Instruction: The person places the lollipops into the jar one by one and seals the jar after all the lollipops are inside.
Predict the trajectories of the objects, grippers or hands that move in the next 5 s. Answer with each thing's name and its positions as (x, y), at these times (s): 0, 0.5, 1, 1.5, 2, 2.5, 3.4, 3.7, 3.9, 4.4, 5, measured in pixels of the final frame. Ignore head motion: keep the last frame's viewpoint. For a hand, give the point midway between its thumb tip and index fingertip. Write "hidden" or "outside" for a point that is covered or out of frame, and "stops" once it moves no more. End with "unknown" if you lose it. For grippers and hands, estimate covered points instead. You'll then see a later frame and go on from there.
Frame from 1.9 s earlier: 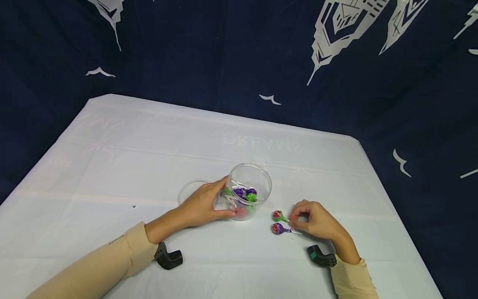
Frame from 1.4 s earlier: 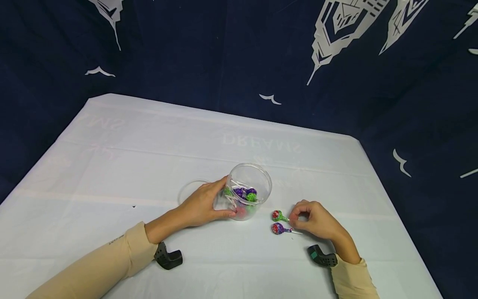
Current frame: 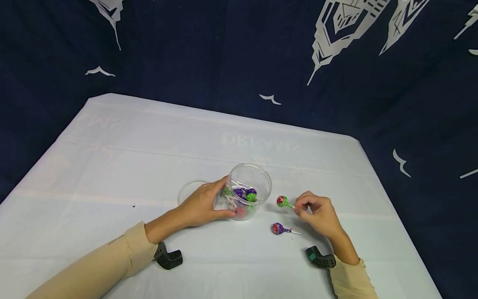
green-wrapped lollipop: (284, 202) (290, 193) (291, 183) (276, 178) (264, 175) (256, 185) (247, 193) stops
right hand: (300, 210) (307, 201) (308, 190) (295, 181) (284, 176) (275, 174) (283, 180) (286, 183) (288, 187) (292, 196) (296, 204)

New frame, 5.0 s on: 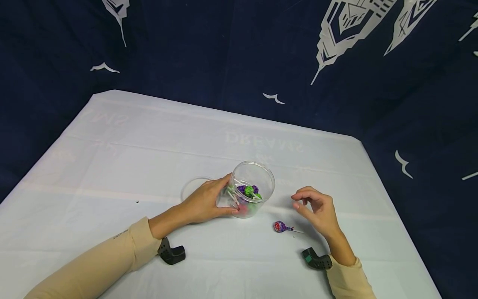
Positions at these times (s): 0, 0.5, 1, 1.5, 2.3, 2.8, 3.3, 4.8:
purple-wrapped lollipop: (282, 227) (282, 227) (282, 227) (282, 227) (282, 227) (282, 226) (282, 225) (284, 211)
right hand: (299, 203) (300, 208) (296, 218) (296, 229) (302, 234) (302, 234) (302, 234) (306, 219)

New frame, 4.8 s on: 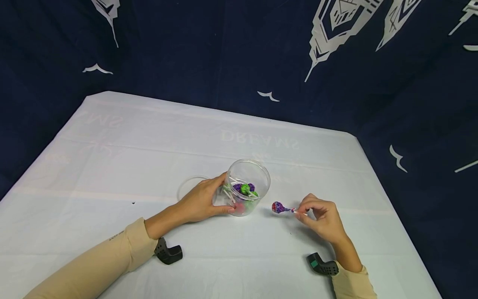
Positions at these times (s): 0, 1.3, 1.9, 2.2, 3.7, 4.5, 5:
purple-wrapped lollipop: (280, 208) (281, 183) (267, 176) (262, 177) (249, 187) hidden hidden
right hand: (302, 215) (304, 188) (291, 177) (283, 172) (282, 176) (258, 190) (257, 190)

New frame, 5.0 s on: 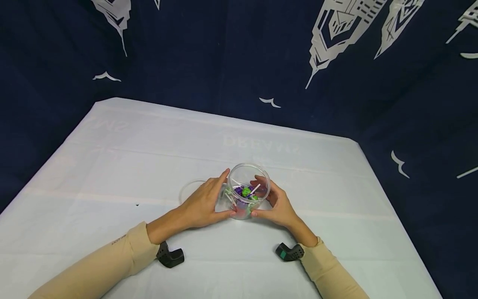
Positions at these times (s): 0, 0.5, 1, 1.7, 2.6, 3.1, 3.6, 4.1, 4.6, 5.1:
clear round plastic jar lid: (195, 193) (195, 193) (195, 193) (200, 198) (199, 174) (211, 174) (222, 174) (245, 177) (251, 182) (252, 182)
left hand: (237, 191) (222, 193) (206, 200) (203, 202) (200, 177) (211, 176) (221, 177) (246, 184) (255, 188) (253, 187)

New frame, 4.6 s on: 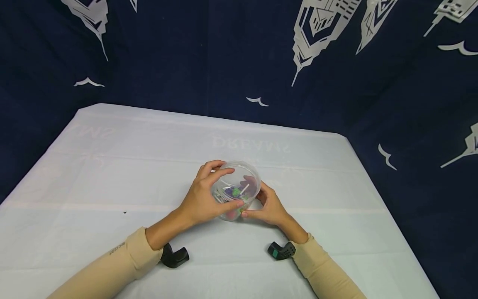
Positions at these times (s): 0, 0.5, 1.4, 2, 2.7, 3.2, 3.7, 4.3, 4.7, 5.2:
left hand: (243, 188) (241, 188) (234, 181) stops

